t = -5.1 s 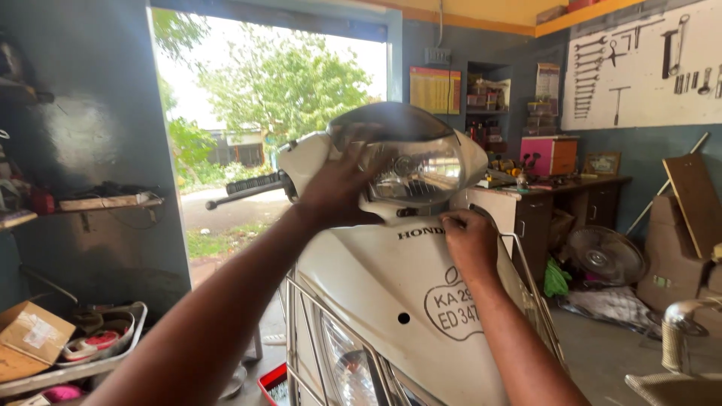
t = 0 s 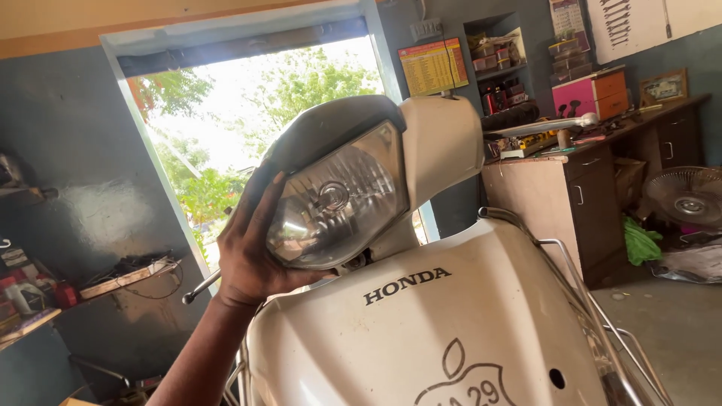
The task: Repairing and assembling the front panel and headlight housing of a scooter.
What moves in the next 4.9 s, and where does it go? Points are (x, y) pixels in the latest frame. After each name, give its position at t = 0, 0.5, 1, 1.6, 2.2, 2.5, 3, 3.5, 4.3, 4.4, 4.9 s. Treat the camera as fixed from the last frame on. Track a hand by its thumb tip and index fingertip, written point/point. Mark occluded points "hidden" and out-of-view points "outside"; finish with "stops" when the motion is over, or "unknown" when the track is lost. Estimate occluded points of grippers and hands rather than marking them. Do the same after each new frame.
T-handle socket wrench: hidden hidden (547, 350) (440, 339) (454, 309) (384, 358) (315, 383) (182, 403) outside (214, 361) (411, 315)
scooter headlight housing: (344, 180) (345, 179) (321, 183) (256, 201) (241, 208) (245, 207) (242, 209) (240, 206) (236, 211) (229, 206) (230, 204)
left hand: (339, 272)/(279, 171) (340, 264)/(284, 168) (334, 264)/(278, 169) (302, 279)/(237, 175) (293, 285)/(248, 166) (299, 283)/(259, 166) (295, 288)/(256, 171) (291, 283)/(247, 170) (288, 282)/(245, 168) (283, 280)/(240, 164) (285, 276)/(241, 164)

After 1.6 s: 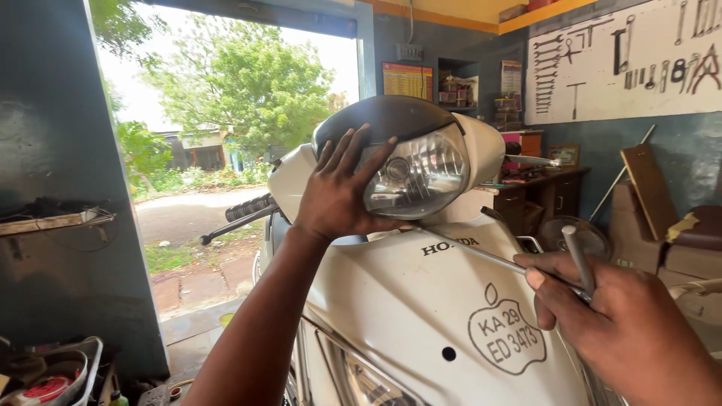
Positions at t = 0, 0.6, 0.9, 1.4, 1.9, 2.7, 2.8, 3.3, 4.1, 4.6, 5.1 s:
T-handle socket wrench: (521, 268) (525, 254) (499, 273) (468, 279) (475, 253) (458, 270) (467, 241) (499, 255) hidden hidden hidden
scooter headlight housing: (393, 161) (369, 165) (368, 165) (365, 166) (366, 164) (360, 166) (356, 161) (355, 160) (356, 163) (372, 161) (395, 156)
left hand: (407, 226)/(391, 139) (400, 230)/(392, 134) (402, 229)/(397, 137) (398, 233)/(392, 140) (394, 229)/(387, 137) (392, 228)/(386, 135) (389, 225)/(383, 132) (389, 223)/(382, 132) (392, 226)/(385, 135) (394, 229)/(390, 138) (402, 224)/(400, 135)
right hand: (534, 288)/(524, 268) (571, 263)/(548, 258) (527, 280)/(510, 273) (503, 326)/(482, 273) (543, 279)/(584, 212) (514, 284)/(531, 210) (584, 271)/(600, 191) (675, 202)/(594, 198) outside/(706, 292) unknown

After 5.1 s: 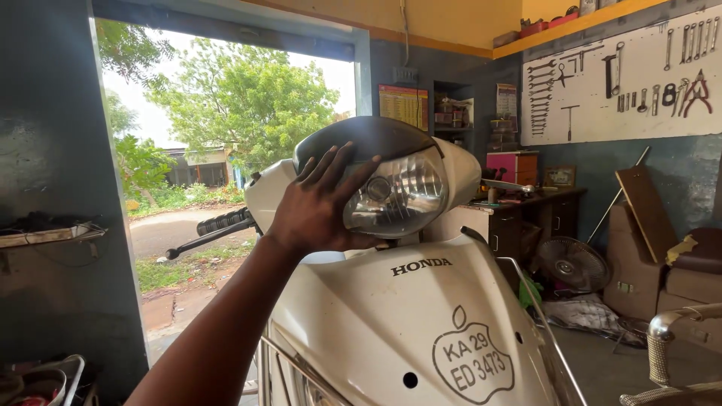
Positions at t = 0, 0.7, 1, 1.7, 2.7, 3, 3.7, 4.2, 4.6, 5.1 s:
scooter headlight housing: (372, 178) (361, 180) (356, 182) (356, 185) (367, 183) stops
left hand: (380, 244)/(376, 158) (374, 247)/(365, 161) (373, 252)/(364, 162) (381, 261)/(367, 164) (371, 256)/(366, 261) (373, 251)/(367, 259) stops

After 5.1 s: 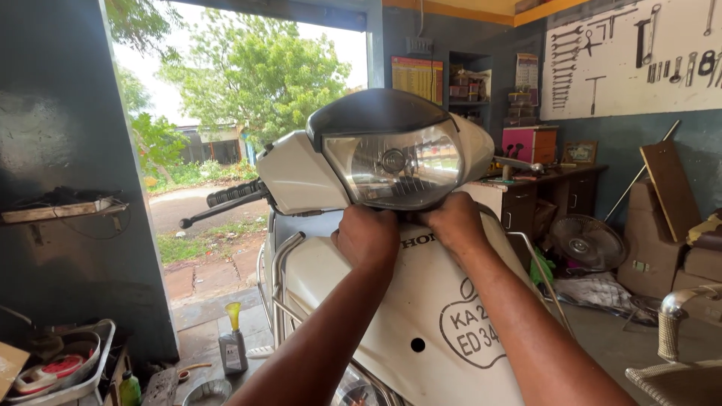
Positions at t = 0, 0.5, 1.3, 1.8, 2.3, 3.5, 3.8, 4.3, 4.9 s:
left hand: (385, 216)/(379, 223) (388, 218)/(381, 223) (391, 214)/(386, 217) (393, 218)/(392, 218) (392, 220)/(398, 219) (394, 209)/(390, 121) (391, 212)/(390, 124) (391, 216)/(390, 128) (393, 218)/(391, 130)
right hand: (413, 217)/(415, 206) (410, 213)/(417, 198) (411, 217)/(418, 204) (408, 214)/(414, 192) (413, 215)/(420, 197) (424, 218)/(427, 202) (422, 214)/(426, 199) (429, 216)/(435, 204) (430, 216)/(435, 207)

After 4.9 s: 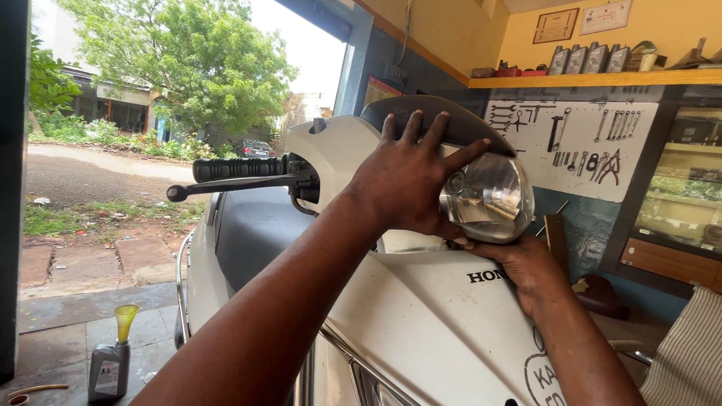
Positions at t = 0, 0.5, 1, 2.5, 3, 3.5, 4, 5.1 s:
scooter headlight housing: (431, 169) (426, 171) (425, 171) (444, 174) (447, 175) (470, 179) (476, 181) (481, 179)
left hand: (464, 245)/(488, 141) (460, 245)/(486, 144) (457, 246)/(482, 143) (480, 248)/(502, 148) (480, 263)/(464, 252) (496, 264)/(482, 266) (489, 258)/(475, 263) (493, 266)/(482, 263)
right hand: (472, 248)/(470, 238) (468, 247)/(479, 229) (466, 249)/(469, 237) (476, 252)/(472, 242) (482, 253)/(479, 237) (491, 254)/(487, 241) (497, 254)/(492, 244) (499, 252)/(499, 239)

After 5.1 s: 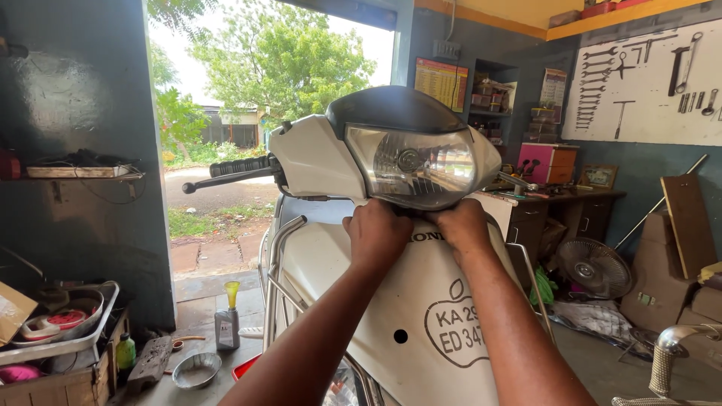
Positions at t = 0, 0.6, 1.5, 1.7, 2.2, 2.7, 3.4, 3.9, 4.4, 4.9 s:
right hand: (422, 212)/(431, 201) (415, 218)/(421, 205) (413, 216)/(416, 205) (417, 218)/(417, 212) (425, 218)/(427, 215) (424, 216)/(422, 214) stops

